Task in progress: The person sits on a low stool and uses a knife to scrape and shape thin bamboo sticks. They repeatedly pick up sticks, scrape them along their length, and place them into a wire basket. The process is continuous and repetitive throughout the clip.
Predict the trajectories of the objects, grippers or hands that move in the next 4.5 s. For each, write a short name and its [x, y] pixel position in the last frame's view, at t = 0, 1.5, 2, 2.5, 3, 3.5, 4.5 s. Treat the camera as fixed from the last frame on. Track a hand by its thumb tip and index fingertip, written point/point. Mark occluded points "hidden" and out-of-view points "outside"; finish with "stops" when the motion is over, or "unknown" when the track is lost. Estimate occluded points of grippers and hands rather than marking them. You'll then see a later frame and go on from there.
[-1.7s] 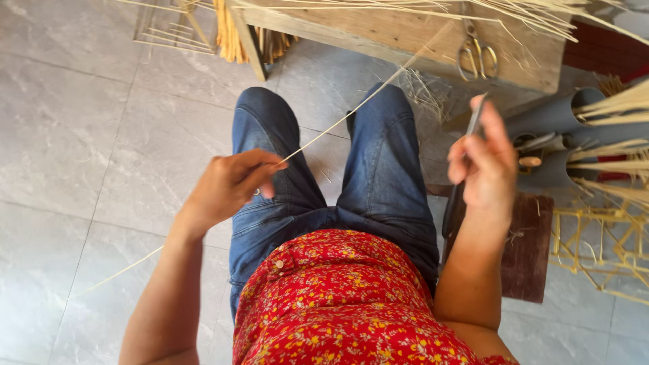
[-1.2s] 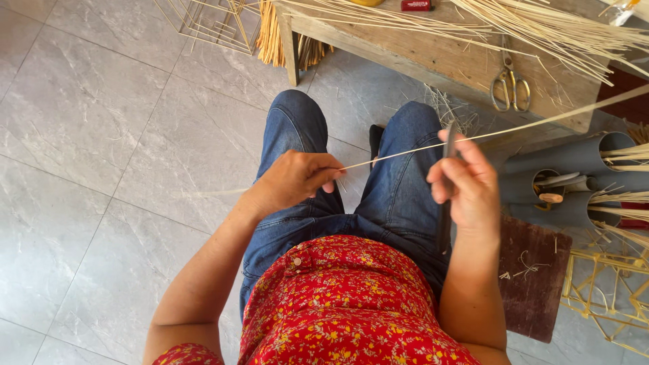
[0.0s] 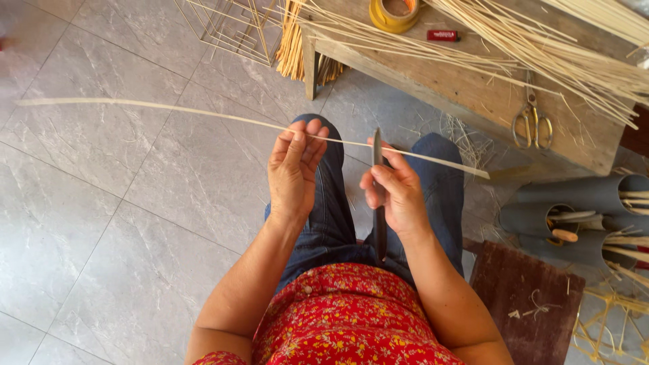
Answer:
knife with dark handle: [379, 193] [371, 51] [380, 40] [378, 35] [381, 36] [390, 41] [379, 78]
long thin bamboo strip: [262, 124] [338, 21] outside outside outside outside [283, 22]
wire-like bamboo basket frame: [233, 25] [233, 25] [233, 25] outside outside [187, 49] [293, 67]
left hand: [297, 136]/[302, 127] outside outside outside [129, 1]/[135, 1] [169, 78]/[180, 72] [297, 101]/[307, 96]
right hand: [375, 167]/[371, 140] [349, 39]/[349, 40] [364, 25]/[362, 29] [362, 20]/[361, 24] [366, 18]/[365, 22] [372, 17]/[371, 20] [355, 74]/[362, 69]

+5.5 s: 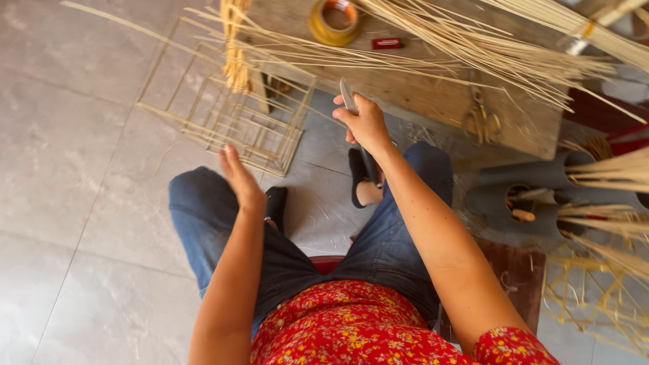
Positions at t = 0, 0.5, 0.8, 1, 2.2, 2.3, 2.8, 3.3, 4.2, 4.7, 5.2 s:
knife with dark handle: [359, 130] [421, 106] [456, 31] [447, 22] hidden hidden outside [529, 15] [412, 167] [351, 248] [322, 257]
thin bamboo strip: hidden hidden hidden hidden hidden hidden outside outside [316, 208] [275, 224] [321, 212]
left hand: [226, 149]/[221, 148] [219, 135]/[220, 128] [228, 134]/[231, 131] [232, 134]/[233, 130] [236, 134]/[239, 131] [237, 134]/[239, 130] [234, 132]/[236, 129] [229, 142]/[232, 138] [317, 216]/[315, 203] [261, 242]/[267, 236] [275, 260]/[278, 257]
right hand: [339, 113]/[339, 103] [421, 70]/[420, 72] [446, 33]/[444, 34] [441, 21]/[443, 25] [436, 23]/[437, 28] [435, 22]/[437, 27] outside outside [321, 210]/[315, 205] [343, 227]/[328, 221] [303, 245]/[293, 228]

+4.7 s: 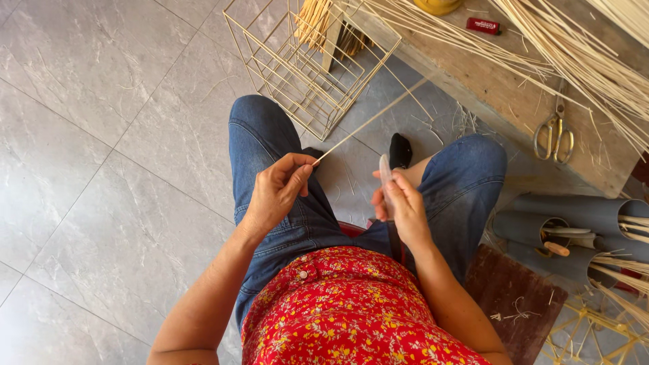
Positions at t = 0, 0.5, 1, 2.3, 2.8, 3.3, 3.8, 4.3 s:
knife with dark handle: [389, 203] [363, 199] [366, 176] [464, 185] [427, 182] [427, 174] [403, 186] [408, 182]
thin bamboo strip: [327, 154] [376, 155] [361, 154] [321, 163] [301, 172] [316, 178] [329, 174] [324, 172]
left hand: [310, 167]/[315, 165] [318, 188]/[320, 188] [319, 180]/[322, 178] [283, 183]/[288, 182] [267, 190]/[273, 190] [275, 203]/[284, 192] [338, 171]/[344, 170] [334, 170]/[341, 170]
right hand: [389, 180]/[374, 172] [349, 181]/[342, 164] [361, 167]/[356, 156] [459, 155]/[468, 120] [426, 154]/[414, 139] [425, 147]/[416, 124] [399, 161]/[402, 122] [406, 157]/[406, 127]

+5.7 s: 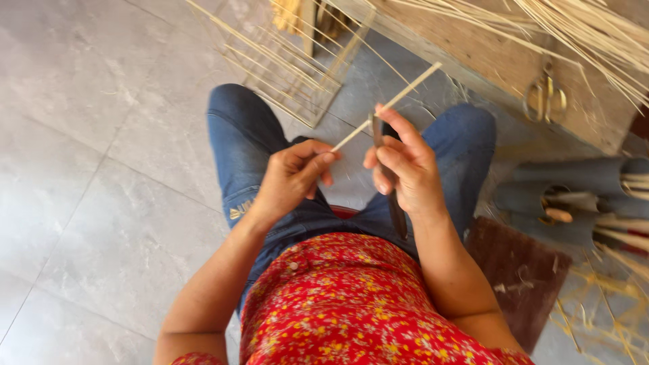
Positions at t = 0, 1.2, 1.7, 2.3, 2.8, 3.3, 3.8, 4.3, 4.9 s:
knife with dark handle: [387, 172] [381, 176] [420, 153] [405, 175] [413, 198] [389, 219] [394, 228] [398, 229] [401, 230]
thin bamboo strip: [324, 157] [314, 156] [302, 171] [304, 171] [281, 189] [279, 182] [262, 178] [257, 159] [227, 149]
left hand: [330, 156]/[338, 158] [323, 158]/[324, 148] [316, 167]/[318, 156] [324, 165]/[328, 155] [352, 171]/[361, 161] [351, 178]/[358, 165] [353, 187]/[359, 176] stops
right hand: [385, 150]/[384, 113] [373, 154]/[368, 120] [426, 118]/[424, 99] [398, 151]/[397, 114] [424, 181]/[401, 140] [396, 206]/[373, 168] [401, 213]/[372, 177] [404, 215]/[372, 181] [407, 216]/[376, 186]

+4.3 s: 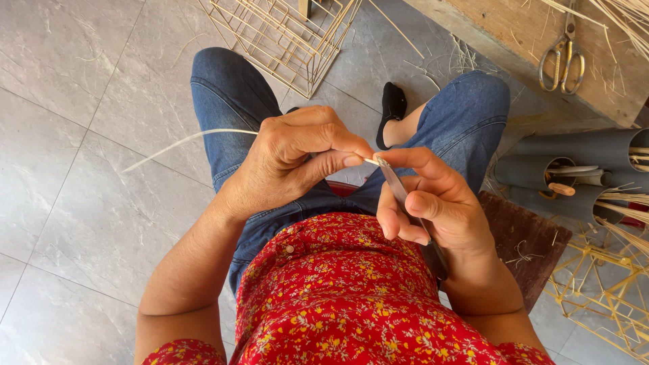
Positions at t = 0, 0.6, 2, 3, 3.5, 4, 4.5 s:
knife with dark handle: [410, 211] [413, 212] [408, 191] [387, 185] [361, 203] [377, 208] [432, 165]
thin bamboo strip: [253, 133] [219, 121] [268, 158] [275, 168] [321, 161] [304, 172] [334, 162]
left hand: [359, 163]/[368, 153] [361, 165]/[367, 154] [352, 151]/[356, 150] [375, 123]/[370, 110] [353, 42]/[355, 32] [376, 114]/[382, 107] [385, 146]/[390, 134]
right hand: [418, 195]/[381, 158] [421, 196]/[386, 163] [411, 160]/[389, 133] [380, 143]/[357, 122] [339, 166]/[316, 155] [349, 176]/[328, 153] [424, 148]/[421, 106]

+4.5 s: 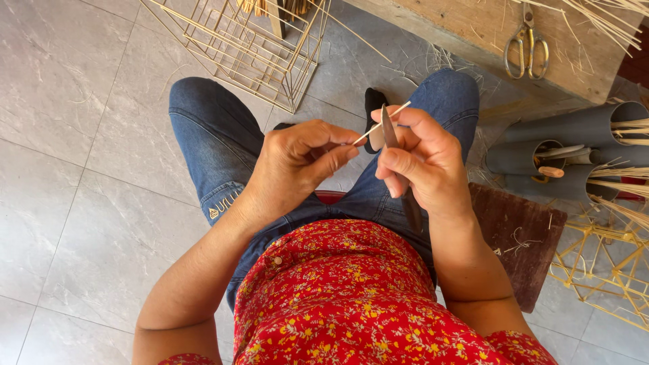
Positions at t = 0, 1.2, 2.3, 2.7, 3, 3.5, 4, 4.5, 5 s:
knife with dark handle: [400, 167] [387, 174] [410, 182] [423, 180] [501, 179] [425, 170] [442, 157] [447, 137] [476, 151]
thin bamboo strip: [304, 174] [288, 213] [342, 190] [342, 194] [318, 190] [337, 175] [320, 168] [339, 157] [345, 163]
left hand: [351, 154]/[355, 142] [345, 186]/[344, 180] [368, 174]/[375, 164] [370, 183]/[378, 177] [351, 177]/[357, 172] [341, 174]/[347, 167] [318, 173]/[323, 167] [315, 175]/[320, 169] [326, 172]/[330, 171]
right hand: [389, 152]/[383, 112] [379, 166]/[381, 155] [404, 169]/[394, 148] [422, 166]/[410, 161] [518, 140]/[515, 112] [416, 150]/[406, 126] [439, 127]/[439, 102] [440, 121]/[435, 101] [484, 119]/[482, 96]

